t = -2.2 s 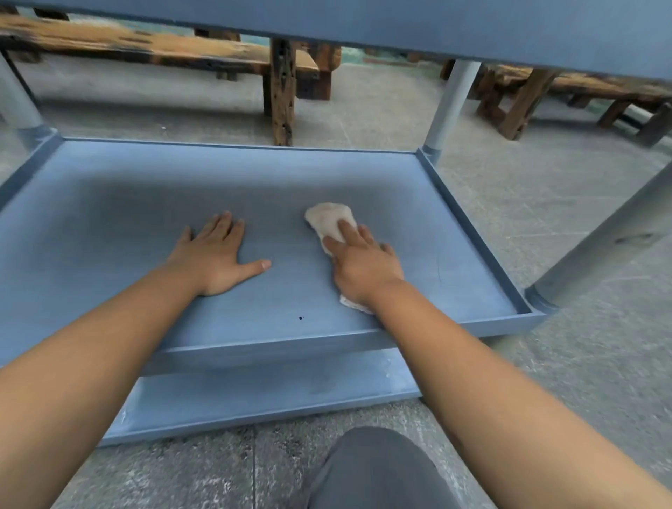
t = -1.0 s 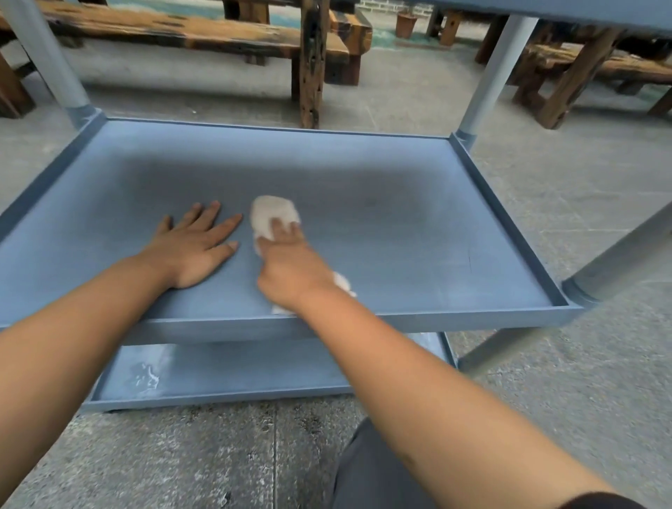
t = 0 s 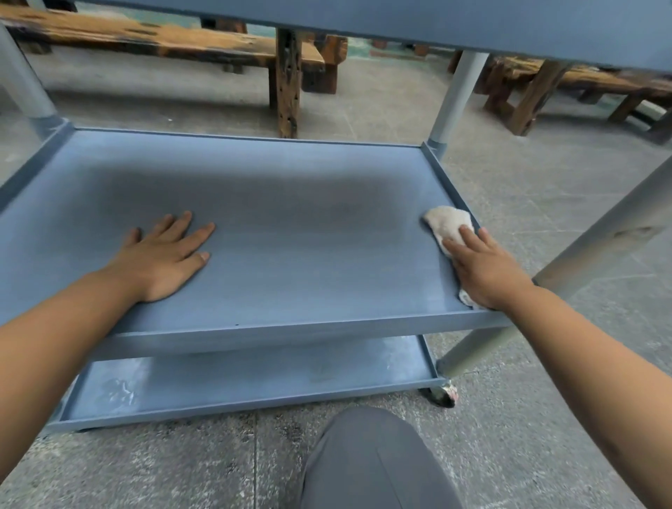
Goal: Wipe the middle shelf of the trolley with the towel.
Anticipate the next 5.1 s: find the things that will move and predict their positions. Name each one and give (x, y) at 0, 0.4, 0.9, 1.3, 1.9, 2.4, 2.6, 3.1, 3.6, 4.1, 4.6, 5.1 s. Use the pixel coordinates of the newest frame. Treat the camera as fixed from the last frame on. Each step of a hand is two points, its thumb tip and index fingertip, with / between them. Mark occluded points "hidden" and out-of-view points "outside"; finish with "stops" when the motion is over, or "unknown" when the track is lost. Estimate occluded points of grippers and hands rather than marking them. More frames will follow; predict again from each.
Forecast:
white towel: (455, 239) (460, 239) (381, 228) (247, 270) (277, 272) (276, 245) (283, 247) (284, 248) (277, 258) (292, 227) (277, 249) (186, 259)
left hand: (203, 250)/(209, 221) (203, 252)/(208, 222) (204, 250)/(208, 220) (190, 238)/(204, 225) (213, 251)/(205, 259) (240, 203)/(251, 210) (267, 233)/(252, 206) (260, 241)/(239, 182) (250, 258)/(248, 239) (263, 197)/(258, 193) (252, 245)/(259, 234) (138, 260)/(138, 240)
right hand: (455, 262)/(445, 241) (461, 258)/(451, 237) (399, 245)/(379, 232) (273, 278)/(244, 259) (265, 258)/(279, 258) (269, 210)/(272, 204) (282, 210)/(295, 202) (317, 231)/(308, 193) (301, 252)/(293, 235) (312, 188)/(294, 200) (287, 243)/(283, 230) (202, 245)/(202, 223)

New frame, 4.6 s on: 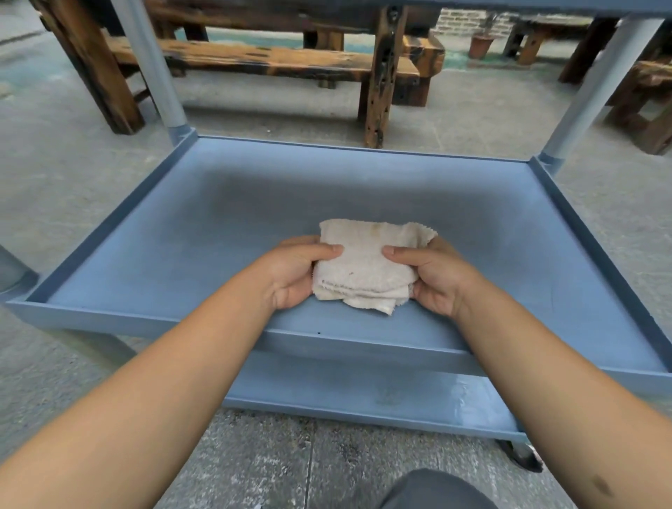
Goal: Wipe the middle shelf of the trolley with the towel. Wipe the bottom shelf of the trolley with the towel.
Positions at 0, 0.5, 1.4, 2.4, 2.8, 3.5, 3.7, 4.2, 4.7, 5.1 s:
white towel: (366, 262) (284, 263) (247, 381) (215, 362) (195, 370) (199, 370) (200, 370) (209, 358) (209, 344) (237, 294)
left hand: (343, 255)/(350, 245) (243, 258)/(244, 239) (221, 381)/(220, 372) (187, 372)/(182, 364) (153, 388)/(139, 373) (125, 337)/(92, 339) (124, 337)/(92, 340) (201, 380)/(163, 362) (212, 399)/(202, 388) (212, 401)/(203, 394)
right hand: (379, 257)/(375, 242) (302, 251)/(303, 229) (257, 378)/(257, 360) (222, 355)/(251, 333) (189, 377)/(191, 346) (181, 387)/(176, 375) (185, 379)/(181, 368) (187, 370)/(183, 357) (194, 350)/(188, 334) (219, 292)/(223, 275)

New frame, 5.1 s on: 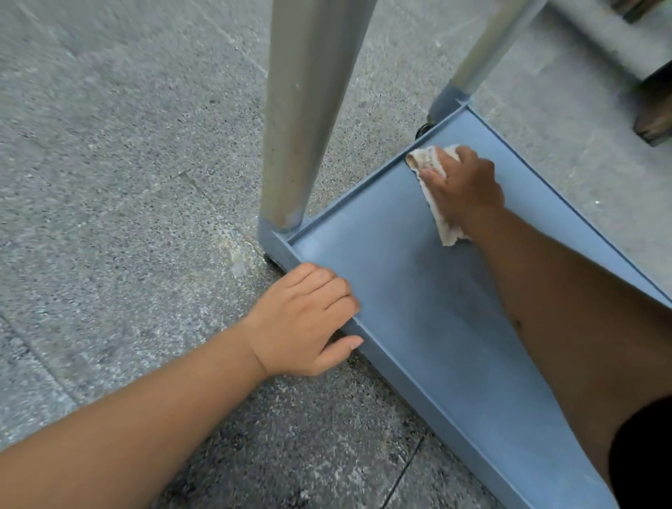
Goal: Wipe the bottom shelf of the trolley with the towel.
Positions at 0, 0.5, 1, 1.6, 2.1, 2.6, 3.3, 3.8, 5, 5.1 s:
white towel: (439, 192) (436, 188) (460, 162) (414, 183) (362, 297) (384, 224) (442, 159) (433, 164) (505, 203) (513, 202)
left hand: (359, 334)/(344, 306) (410, 286)/(413, 229) (410, 285)/(414, 228) (411, 282)/(399, 211) (395, 218)/(379, 181) (395, 230)/(369, 193) (395, 294)/(407, 234) (397, 295)/(406, 234) (388, 317)/(393, 221) (389, 318)/(394, 222)
right hand: (425, 170)/(438, 151) (418, 176)/(434, 154) (448, 143)/(478, 144) (401, 197)/(407, 172) (329, 265)/(333, 240) (369, 219)/(365, 188) (429, 153)/(444, 126) (425, 176)/(432, 144) (492, 205)/(501, 178) (500, 202)/(508, 183)

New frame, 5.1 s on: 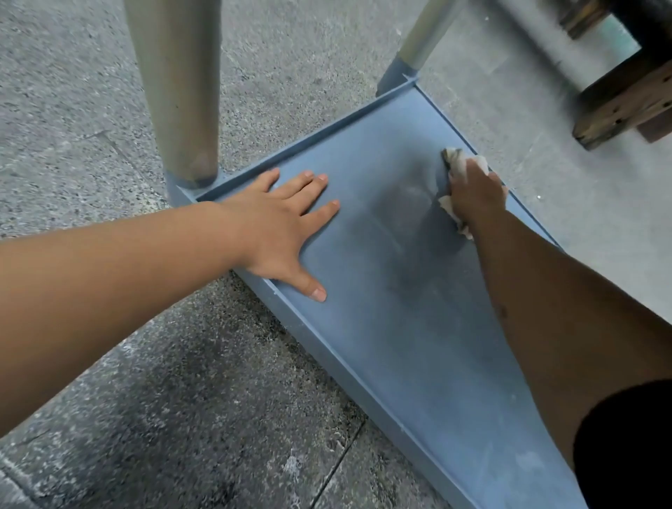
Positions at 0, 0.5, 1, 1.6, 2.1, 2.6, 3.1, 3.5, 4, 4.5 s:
white towel: (461, 185) (447, 180) (360, 221) (380, 286) (470, 247) (453, 262) (433, 274) (497, 225) (547, 260) (437, 172)
left hand: (326, 293)/(337, 194) (328, 291)/(337, 193) (336, 282)/(326, 177) (339, 271)/(337, 197) (385, 293)/(378, 231) (417, 322)/(409, 243) (417, 337)/(404, 238) (413, 334)/(403, 237) stops
right hand: (449, 185)/(456, 166) (438, 187)/(451, 160) (357, 248)/(355, 208) (389, 299)/(381, 269) (463, 244)/(477, 222) (444, 264)/(453, 233) (435, 287)/(433, 253) (490, 228)/(503, 211) (533, 259)/(554, 257) (434, 185)/(435, 160)

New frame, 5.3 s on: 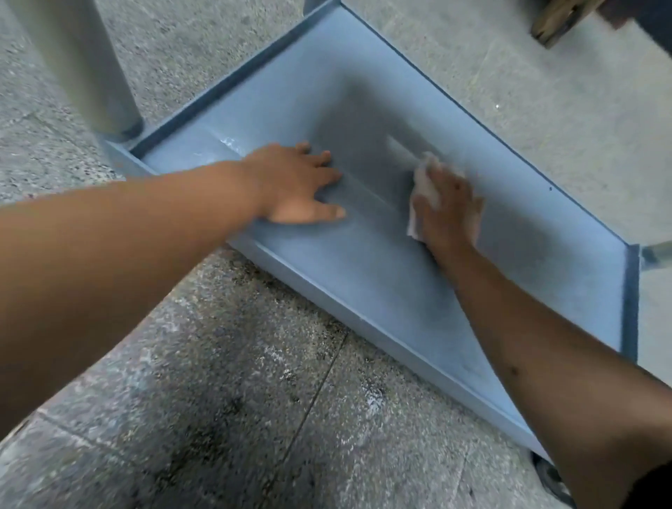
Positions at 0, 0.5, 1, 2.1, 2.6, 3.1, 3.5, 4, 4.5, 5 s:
white towel: (430, 195) (284, 179) (466, 300) (446, 201) (527, 255) (599, 294) (439, 161) (488, 168) (555, 232) (442, 198)
left hand: (345, 210)/(342, 166) (272, 177)/(284, 131) (285, 169)/(281, 134) (465, 321)/(434, 258) (463, 322)/(431, 256) (461, 319)/(435, 255) (464, 321)/(443, 260) (462, 319)/(441, 255) (470, 322)/(465, 260) (462, 320)/(447, 256)
right hand: (422, 191)/(427, 170) (267, 190)/(272, 168) (467, 299)/(473, 268) (438, 208)/(441, 189) (509, 249)/(513, 228) (584, 292)/(593, 287) (438, 166)/(444, 139) (476, 188)/(479, 151) (552, 235)/(561, 221) (431, 217)/(437, 184)

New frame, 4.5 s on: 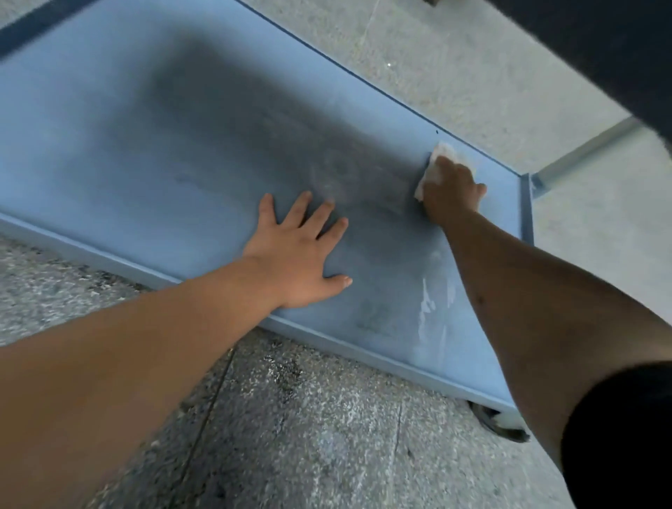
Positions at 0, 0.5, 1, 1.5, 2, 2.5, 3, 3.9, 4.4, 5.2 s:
white towel: (441, 170) (313, 152) (507, 294) (335, 212) (491, 331) (491, 328) (282, 221) (508, 345) (370, 274) (222, 210)
left hand: (352, 275)/(345, 213) (346, 274)/(326, 212) (340, 276)/(325, 213) (317, 273)/(321, 207) (326, 279)/(317, 209) (202, 230)/(208, 168) (190, 216)/(207, 167) (195, 209)/(215, 167) (194, 210)/(214, 168) (27, 164)/(37, 110)
right hand: (436, 173)/(445, 159) (305, 174)/(307, 138) (492, 309)/(503, 288) (321, 247)/(326, 210) (478, 351)/(487, 324) (475, 353)/(498, 316) (246, 246)/(279, 207) (492, 368)/(513, 339) (349, 292)/(365, 271) (202, 234)/(238, 198)

